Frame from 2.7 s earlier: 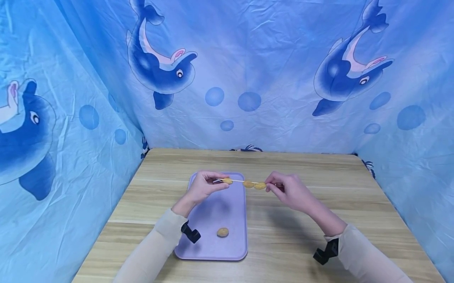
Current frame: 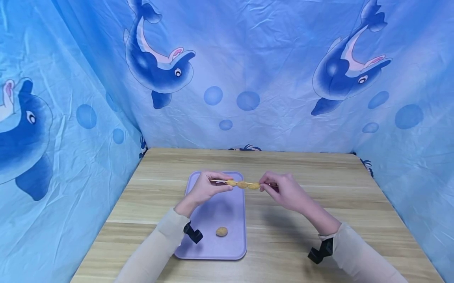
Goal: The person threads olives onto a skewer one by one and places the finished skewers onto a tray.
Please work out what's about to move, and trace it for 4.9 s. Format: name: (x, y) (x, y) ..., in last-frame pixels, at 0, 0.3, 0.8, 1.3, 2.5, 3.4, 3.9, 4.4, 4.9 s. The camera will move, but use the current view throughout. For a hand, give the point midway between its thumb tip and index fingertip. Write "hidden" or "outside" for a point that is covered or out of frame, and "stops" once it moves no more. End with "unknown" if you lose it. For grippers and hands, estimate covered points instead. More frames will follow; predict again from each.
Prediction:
wooden skewer with olives: (247, 184) (247, 185) (248, 187) (253, 185) (261, 186) (261, 184) (259, 184) stops
yellow olive: (231, 183) (232, 184) (233, 185) (238, 183) (247, 183) (247, 182) (245, 182) stops
yellow olive: (221, 232) (221, 232) (221, 232) (221, 232) (222, 186) (218, 176) (220, 179) stops
left hand: (228, 186) (229, 186) (229, 188) (229, 207) (219, 190) (215, 177) (216, 181) (219, 184) (218, 185)
right hand: (256, 188) (257, 189) (258, 190) (264, 189) (273, 191) (273, 190) (271, 189) stops

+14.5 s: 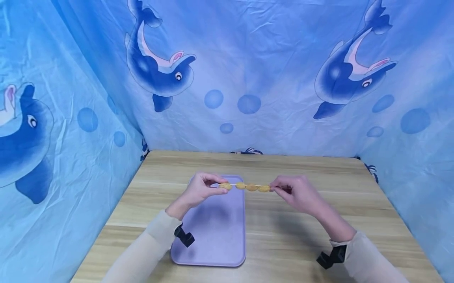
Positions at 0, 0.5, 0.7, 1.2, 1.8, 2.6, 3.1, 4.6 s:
wooden skewer with olives: (255, 187) (255, 187) (255, 186) (255, 187) (255, 187) (253, 185) (253, 187) (241, 204)
yellow olive: (226, 186) (225, 186) (226, 186) (226, 185) (226, 185) (226, 184) (226, 183) (230, 173)
left hand: (223, 189) (223, 188) (223, 188) (223, 188) (223, 187) (224, 186) (224, 186) (224, 172)
right hand: (268, 191) (268, 191) (268, 191) (268, 191) (268, 191) (265, 189) (266, 191) (242, 224)

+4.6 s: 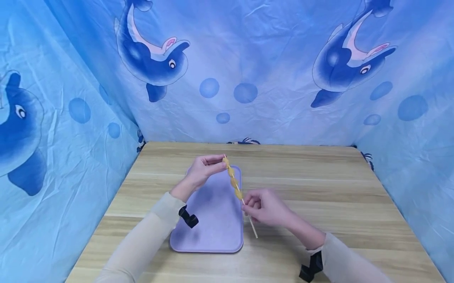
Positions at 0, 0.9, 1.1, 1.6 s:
wooden skewer with olives: (238, 193) (217, 203) (215, 205) (214, 209)
yellow olive: (231, 172) (218, 184) (217, 185) (217, 190)
yellow olive: (226, 163) (217, 174) (216, 176) (218, 181)
left hand: (221, 161) (213, 173) (214, 175) (214, 180)
right hand: (239, 212) (212, 220) (211, 223) (210, 226)

